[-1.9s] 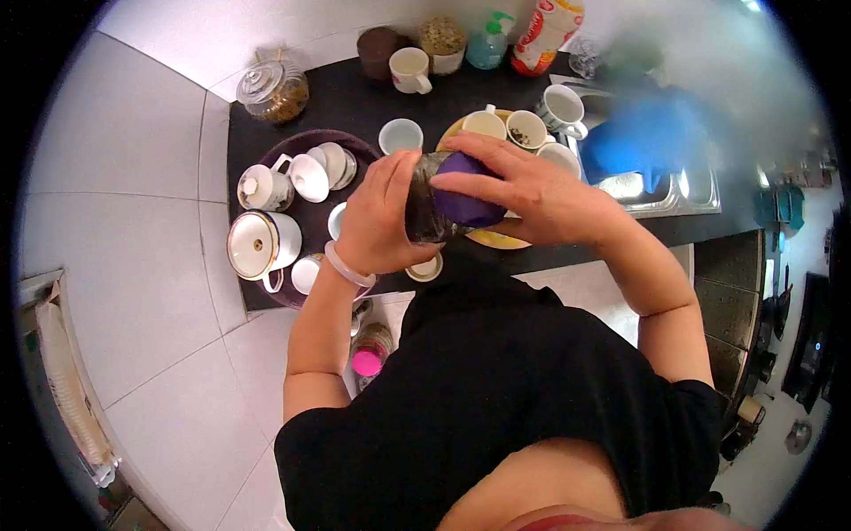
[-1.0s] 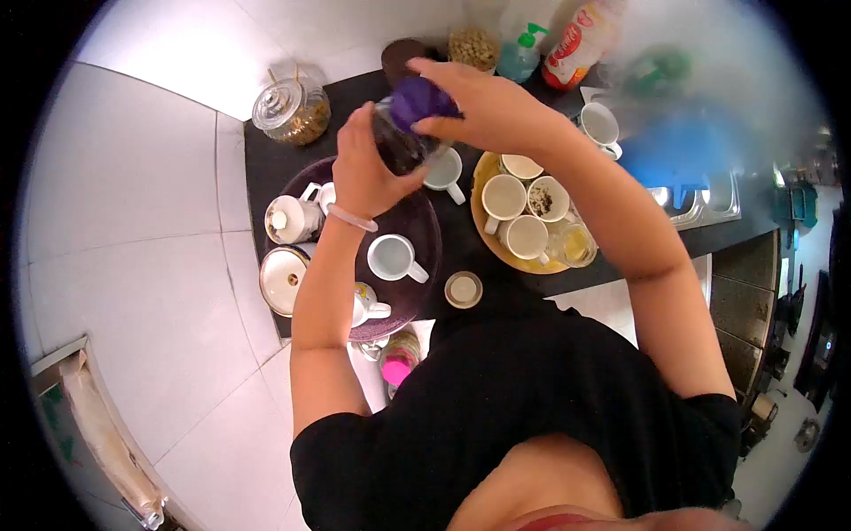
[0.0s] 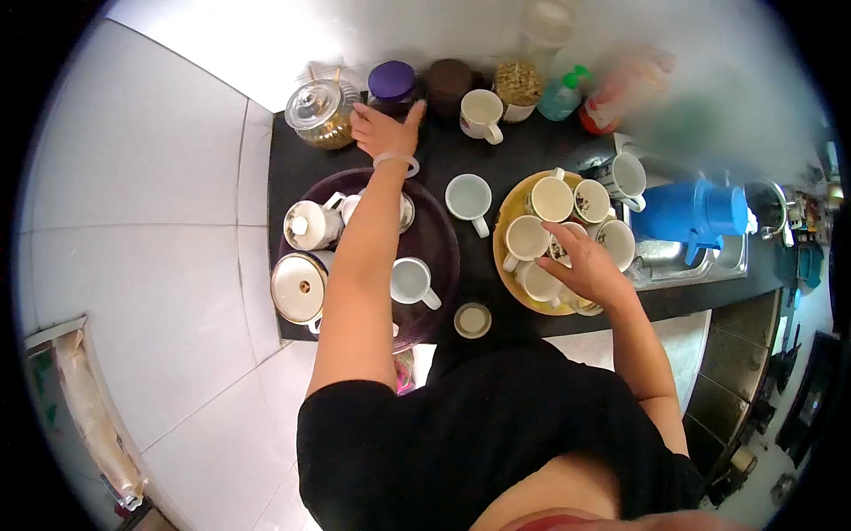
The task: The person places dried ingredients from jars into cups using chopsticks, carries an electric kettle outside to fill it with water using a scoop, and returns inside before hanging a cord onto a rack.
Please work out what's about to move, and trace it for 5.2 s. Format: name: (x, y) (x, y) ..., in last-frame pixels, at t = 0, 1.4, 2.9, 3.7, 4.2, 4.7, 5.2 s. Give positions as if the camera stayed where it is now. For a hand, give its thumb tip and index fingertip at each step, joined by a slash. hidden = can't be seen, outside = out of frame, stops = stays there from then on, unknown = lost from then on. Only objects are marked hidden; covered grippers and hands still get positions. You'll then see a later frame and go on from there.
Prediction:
glass jar lid: (314, 104) (413, 221) (409, 227) stops
pair of wooden chopsticks: (324, 76) (324, 76) (309, 107) (309, 86) (322, 87) (332, 72) (350, 80)
left hand: (419, 107)/(358, 100) (412, 241)/(411, 223) (307, 325)/(300, 318) (314, 318)/(309, 310) (314, 318)/(308, 310) (314, 318)/(309, 311) (315, 324)/(311, 317)
right hand: (545, 263)/(550, 225) (539, 302)/(531, 273) (292, 102)/(310, 94) (294, 88)/(307, 83) (306, 88)/(317, 88) (326, 60)/(331, 69) (347, 63)/(349, 70)

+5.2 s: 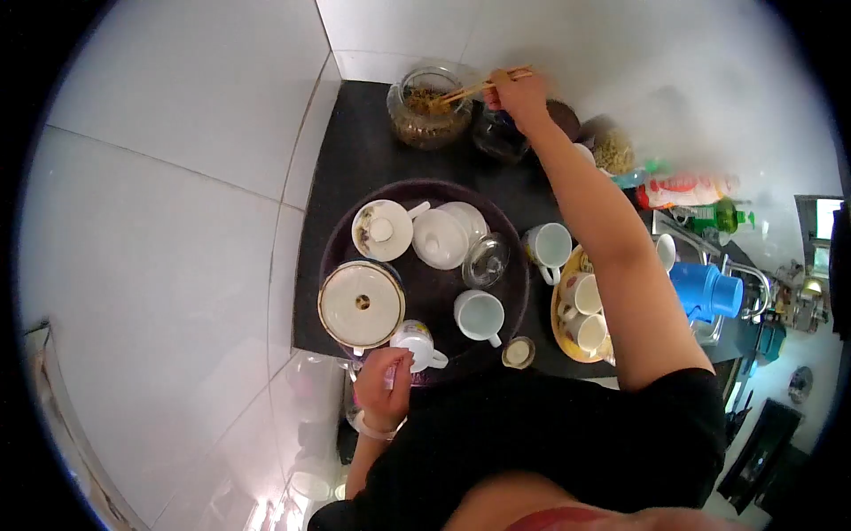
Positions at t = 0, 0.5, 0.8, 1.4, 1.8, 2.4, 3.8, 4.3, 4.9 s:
pair of wooden chopsticks: (484, 86) (486, 87) (510, 83) (683, 225) (712, 357) (709, 363) (713, 334) (715, 329) (706, 328)
clump of dried yellow strands: (425, 102) (424, 100) (437, 82) (605, 171) (686, 329) (688, 337) (693, 313) (694, 310) (689, 317)
left hand: (406, 360)/(405, 353) (401, 367)/(400, 360) (400, 370)/(399, 364) (471, 383)/(475, 376) (590, 404)/(596, 398) (680, 366)/(683, 353) (674, 322)/(669, 319) (674, 320)/(669, 318) (689, 325)/(691, 317)
right hand: (494, 69)/(490, 76) (504, 74)/(498, 81) (537, 78)/(528, 79) (705, 227)/(696, 224) (723, 357)/(717, 356) (716, 361)/(711, 359) (720, 337)/(717, 338) (721, 329)/(717, 329) (711, 324)/(706, 325)

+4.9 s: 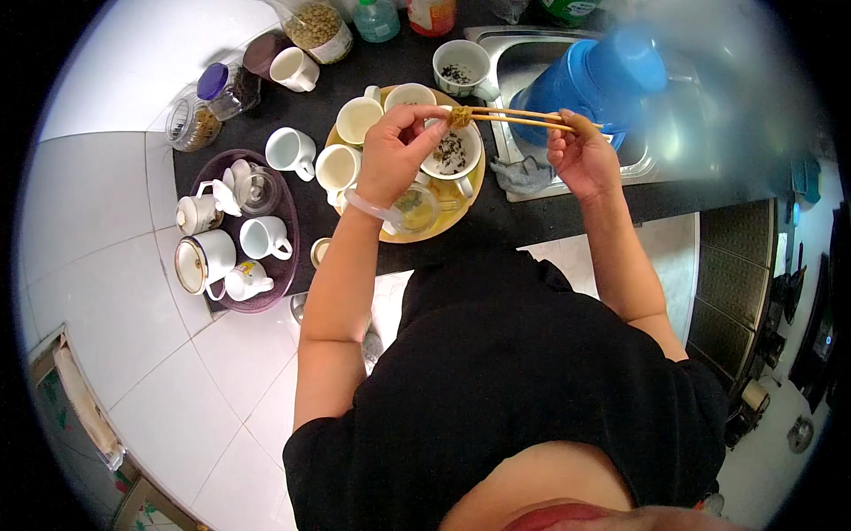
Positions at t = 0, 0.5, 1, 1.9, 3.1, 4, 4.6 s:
clump of dried yellow strands: (459, 117) (453, 120) (467, 114) (449, 122) (437, 122) (436, 116) (447, 112)
left hand: (443, 130)/(444, 116) (420, 131)/(421, 126) (388, 146)/(387, 143) (442, 143)/(439, 131) (427, 134)/(425, 129) (432, 131)/(427, 124) (395, 128)/(397, 125)
right hand: (567, 111)/(555, 117) (569, 115)/(557, 120) (573, 117)/(561, 121) (553, 115)/(543, 121) (552, 114)/(534, 117) (550, 112)/(533, 116) (562, 113)/(545, 116)

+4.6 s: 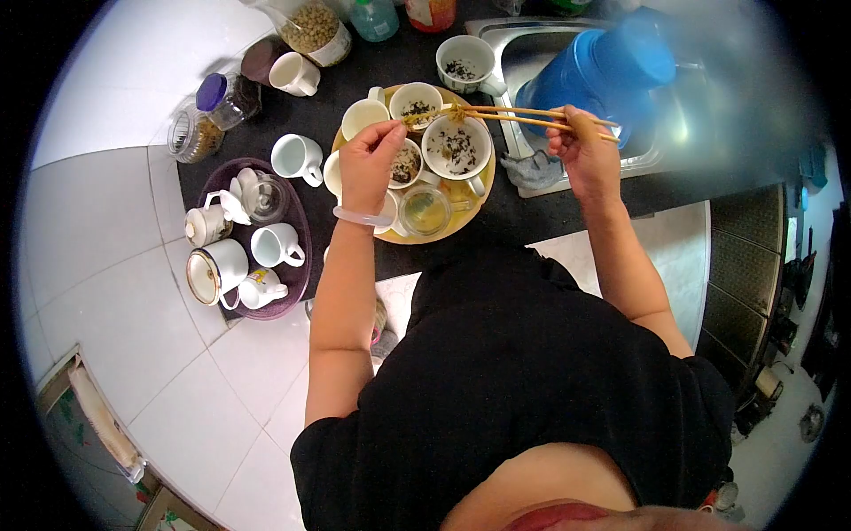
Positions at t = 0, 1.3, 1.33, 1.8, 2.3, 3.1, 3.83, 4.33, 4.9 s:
pair of wooden chopsticks: (537, 118) (535, 123) (535, 122) (545, 124) (535, 123) (532, 127) (532, 129) (536, 142) (545, 155)
clump of dried yellow strands: (455, 113) (456, 120) (456, 120) (466, 118) (461, 115) (455, 120) (447, 120) (460, 137) (474, 147)
left hand: (402, 131)/(404, 128) (416, 120)/(415, 115) (413, 118)/(413, 115) (409, 104)/(402, 101) (444, 130)/(439, 119) (420, 127)/(420, 122) (438, 128)/(436, 124) (445, 74)/(441, 70) (460, 56)/(454, 49)
right hand: (573, 109)/(556, 112) (562, 110)/(546, 112) (563, 110)/(547, 112) (578, 113)/(561, 117) (567, 120)/(554, 123) (561, 120)/(548, 123) (564, 118)/(546, 122) (565, 130)/(550, 134) (574, 144)/(558, 152)

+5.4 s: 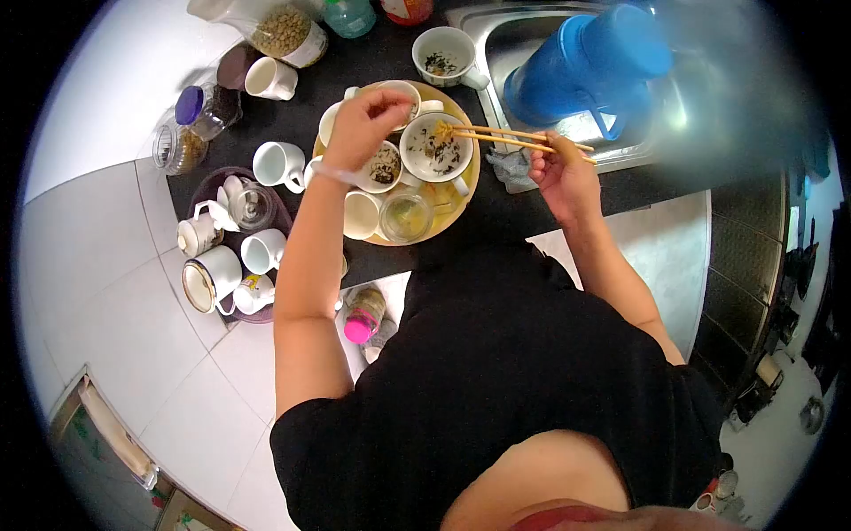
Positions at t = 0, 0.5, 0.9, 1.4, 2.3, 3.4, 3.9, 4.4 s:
pair of wooden chopsticks: (519, 138) (497, 140) (506, 143) (513, 137) (510, 140) (432, 147) (466, 141) (494, 139)
clump of dried yellow strands: (443, 130) (430, 128) (446, 121) (453, 112) (451, 117) (391, 135) (414, 124) (437, 127)
left hand: (408, 110)/(411, 100) (413, 152)/(414, 145) (418, 159)/(419, 148) (426, 159)/(424, 154) (419, 141)/(416, 138) (392, 170)/(388, 159) (395, 167)/(396, 162) (426, 175)/(423, 167)
right hand: (553, 133)/(539, 136) (542, 136)/(527, 139) (553, 142)/(540, 142) (557, 140)/(545, 141) (559, 141)/(546, 144) (493, 135)/(481, 139) (523, 133)/(509, 139) (539, 136)/(529, 142)

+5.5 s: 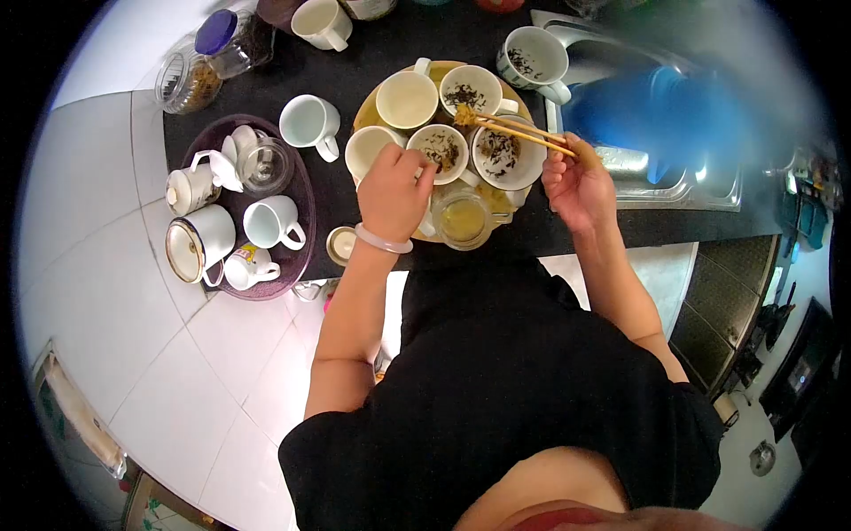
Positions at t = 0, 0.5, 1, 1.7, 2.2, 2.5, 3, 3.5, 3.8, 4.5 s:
glass jar lid: (267, 166) (267, 166) (267, 166) (267, 162) (261, 156) (159, 126) (179, 65) hidden hidden hidden
pair of wooden chopsticks: (528, 133) (488, 125) (516, 143) (131, 115) (141, 104) (114, 122) hidden hidden hidden hidden
clump of dried yellow strands: (465, 117) (435, 111) (443, 117) (133, 119) hidden hidden hidden hidden hidden hidden
left hand: (431, 168)/(424, 163) (436, 170)/(427, 165) (435, 183)/(426, 179) (255, 189)/(244, 177) (257, 177)/(249, 165) (134, 154)/(123, 142) (158, 71)/(151, 74) unknown
right hand: (573, 137)/(557, 139) (553, 121)/(540, 128) (570, 123)/(552, 126) (176, 54)/(174, 65) (153, 76)/(165, 72) (183, 85)/(193, 75) (406, 158)/(399, 153) unknown

